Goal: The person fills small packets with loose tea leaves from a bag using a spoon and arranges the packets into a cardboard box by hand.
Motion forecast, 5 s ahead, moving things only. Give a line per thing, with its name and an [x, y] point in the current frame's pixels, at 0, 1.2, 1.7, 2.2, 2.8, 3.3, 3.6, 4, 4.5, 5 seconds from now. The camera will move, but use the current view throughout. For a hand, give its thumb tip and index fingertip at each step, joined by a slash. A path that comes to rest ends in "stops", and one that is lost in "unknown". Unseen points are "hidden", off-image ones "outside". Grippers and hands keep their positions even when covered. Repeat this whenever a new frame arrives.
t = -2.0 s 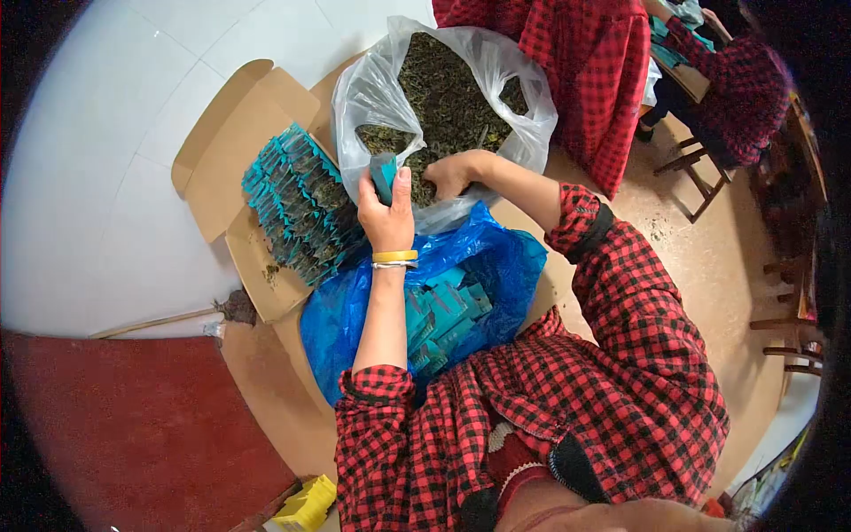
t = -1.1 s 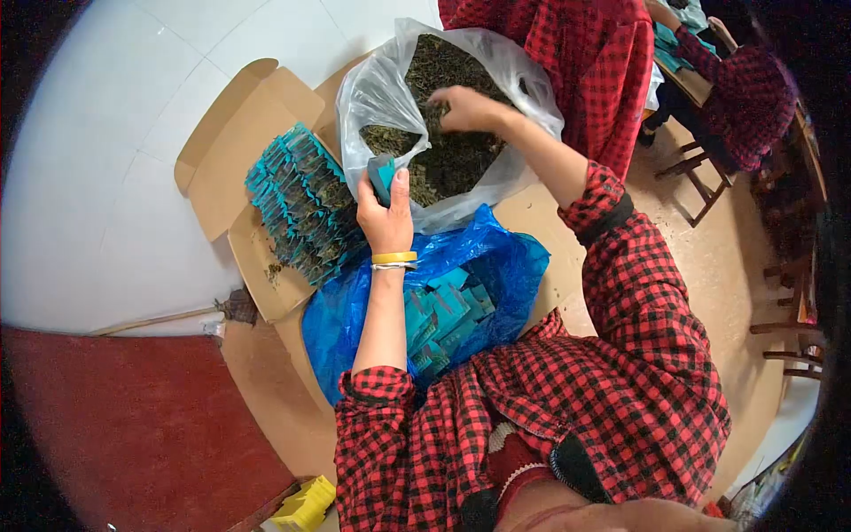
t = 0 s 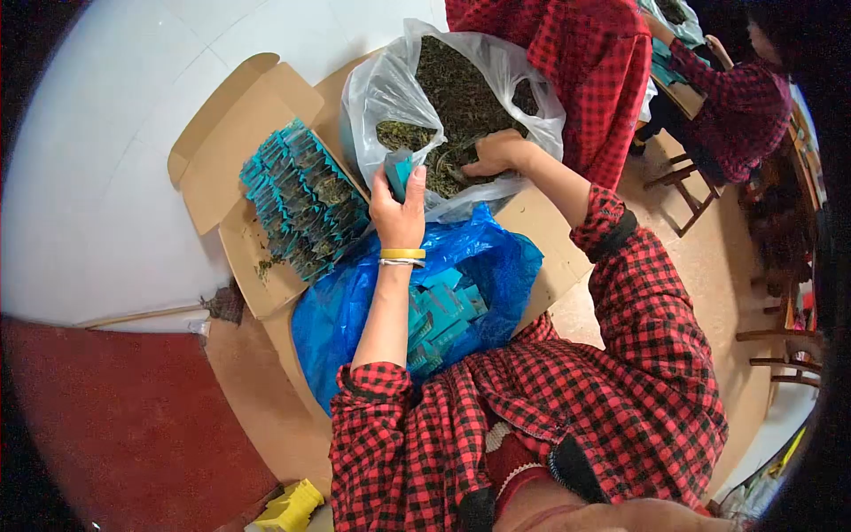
teal tea packet: [398, 174] [394, 176] [403, 175] [406, 175] [411, 180] [415, 185] [414, 188] [415, 197] stops
clear plastic spoon: [460, 174] [460, 137] [474, 119] [471, 127] [527, 157] [620, 170] hidden hidden hidden hidden
red checked garment: [585, 69] [585, 69] [585, 69] [585, 69] [585, 69] [574, 65] [559, 60] [541, 66] [539, 71] [550, 56]
left hand: [421, 168]/[400, 162] [417, 168]/[400, 164] [420, 170]/[408, 172] [427, 172]/[411, 172] [432, 178]/[419, 177] [430, 181]/[422, 182] [429, 184]/[418, 186] [425, 192]/[417, 190] [418, 187]/[407, 185] [426, 189]/[417, 184]
right hand: [468, 176]/[488, 154] [464, 152]/[464, 149] [494, 100]/[480, 97] [467, 132]/[461, 119] [565, 177]/[564, 170] [633, 182]/[636, 180] [608, 181]/[610, 183] [594, 181]/[597, 184] [585, 184]/[585, 180] [606, 188]/[602, 187]

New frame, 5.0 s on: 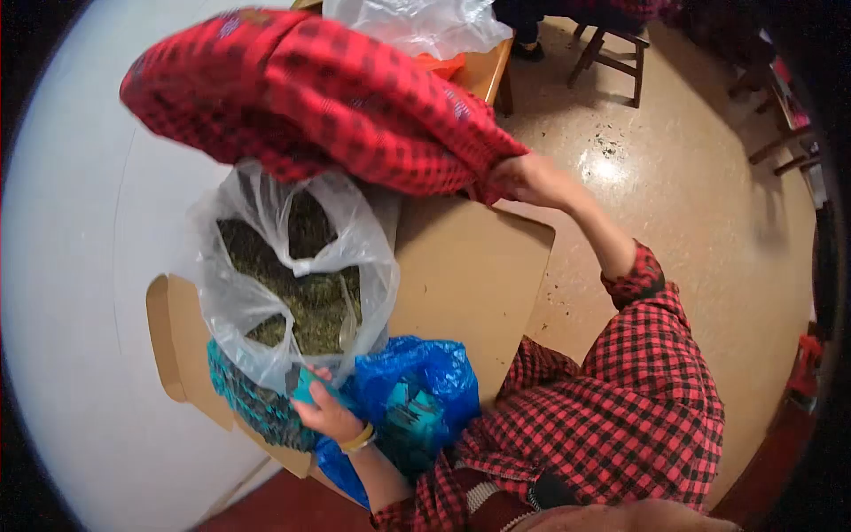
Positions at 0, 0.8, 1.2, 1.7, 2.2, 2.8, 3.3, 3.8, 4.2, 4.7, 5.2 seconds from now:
teal tea packet: [307, 387] [356, 386] [350, 391] [299, 388] [270, 338] [285, 331] [296, 330] stops
clear plastic spoon: [348, 319] [348, 319] [348, 319] [363, 304] [349, 313] [333, 287] [286, 297] [305, 299] [320, 273] [282, 316] [346, 308]
red checked garment: [319, 104] [287, 114] stops
left hand: [306, 382]/[303, 369] [371, 379]/[335, 369] [373, 391]/[342, 380] [324, 395]/[287, 385] [292, 336]/[279, 329] [303, 333]/[280, 333] [318, 334]/[286, 332] stops
right hand: [502, 184]/[499, 183] [333, 494]/[322, 496] [304, 503]/[292, 501] [370, 298]/[356, 297] [367, 309]/[365, 307] [334, 287]/[338, 276] [298, 304]/[293, 296] [306, 304]/[308, 295] [318, 275]/[324, 267] [296, 332]/[286, 328] [328, 309]/[334, 296]

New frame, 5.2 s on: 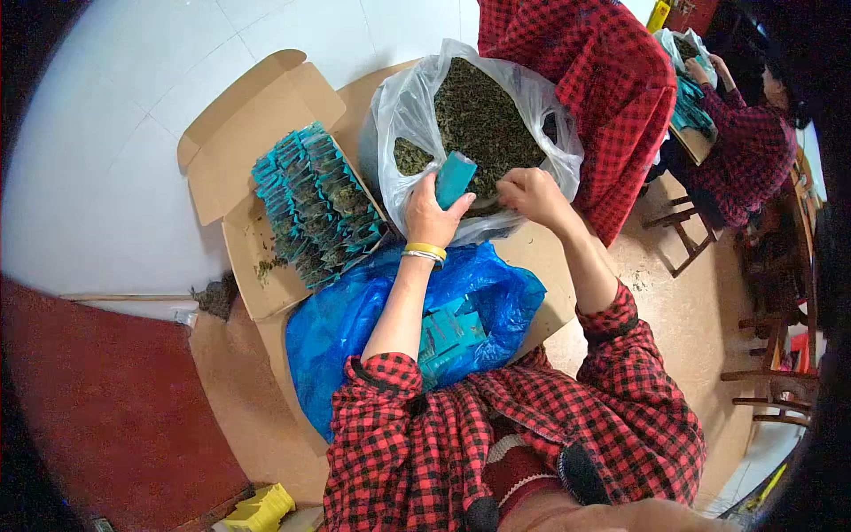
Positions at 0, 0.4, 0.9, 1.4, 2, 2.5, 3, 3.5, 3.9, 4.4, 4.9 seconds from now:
teal tea packet: [455, 180] [454, 179] [456, 181] [454, 181] [456, 181] [452, 181] [461, 194] [440, 258] [410, 335] stops
clear plastic spoon: [487, 202] [491, 140] [482, 157] [487, 192] [483, 152] [497, 167] [490, 178] [483, 189] stops
left hand: [472, 197]/[437, 174] [471, 197]/[438, 174] [471, 198]/[439, 173] [473, 197]/[437, 173] [473, 198]/[438, 173] [472, 196]/[437, 172] [484, 202]/[448, 171] [451, 274]/[430, 238] [417, 343]/[402, 318] [418, 335]/[401, 313] [407, 334]/[391, 314]
right hand: [504, 185]/[505, 184] [513, 148]/[513, 142] [514, 176]/[509, 171] [500, 181]/[498, 185] [518, 158]/[517, 151] [520, 170]/[516, 156] [475, 200]/[476, 180] [477, 266]/[472, 258] [435, 339]/[425, 329] [437, 332]/[418, 318] [435, 332]/[417, 314]

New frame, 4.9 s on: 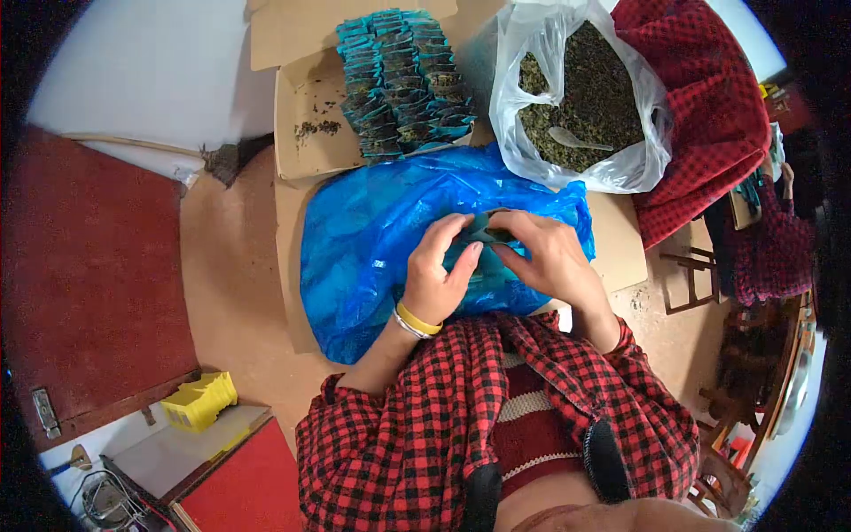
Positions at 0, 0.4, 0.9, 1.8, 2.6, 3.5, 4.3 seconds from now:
teal tea packet: [484, 233] [489, 230] [490, 242] [324, 75] [330, 47] [334, 39] [334, 39]
left hand: [475, 239]/[467, 211] [474, 244]/[466, 221] [480, 251]/[470, 224] [321, 86]/[324, 81] [328, 62]/[325, 67] unknown
right hand: [503, 247]/[496, 221] [504, 244]/[506, 208] [501, 251]/[499, 226] [504, 228]/[497, 203] [482, 226]/[468, 219] [492, 272]/[484, 244] [545, 268]/[545, 257]

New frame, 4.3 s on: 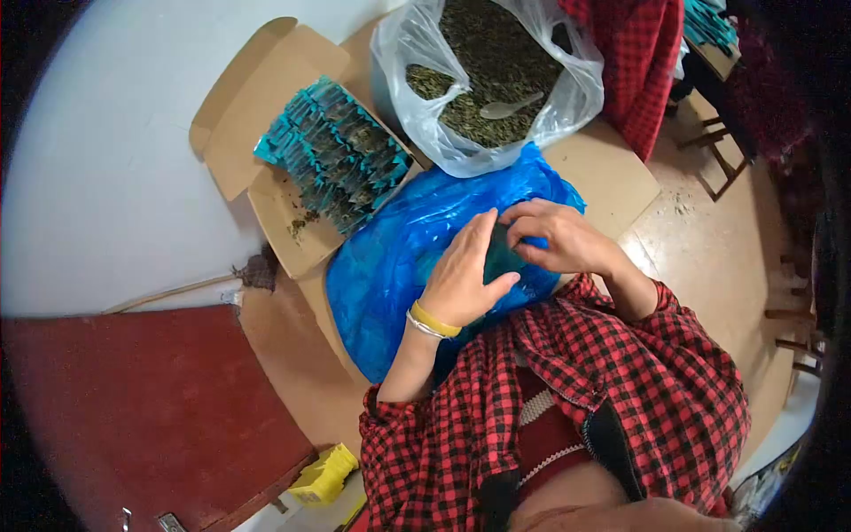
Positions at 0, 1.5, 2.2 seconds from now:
teal tea packet: [505, 249] [477, 235] [489, 237]
left hand: [511, 277]/[491, 208] [490, 248]/[444, 203] [503, 239]/[461, 197]
right hand: [524, 252]/[517, 243] [509, 252]/[500, 236] [493, 245]/[465, 207]

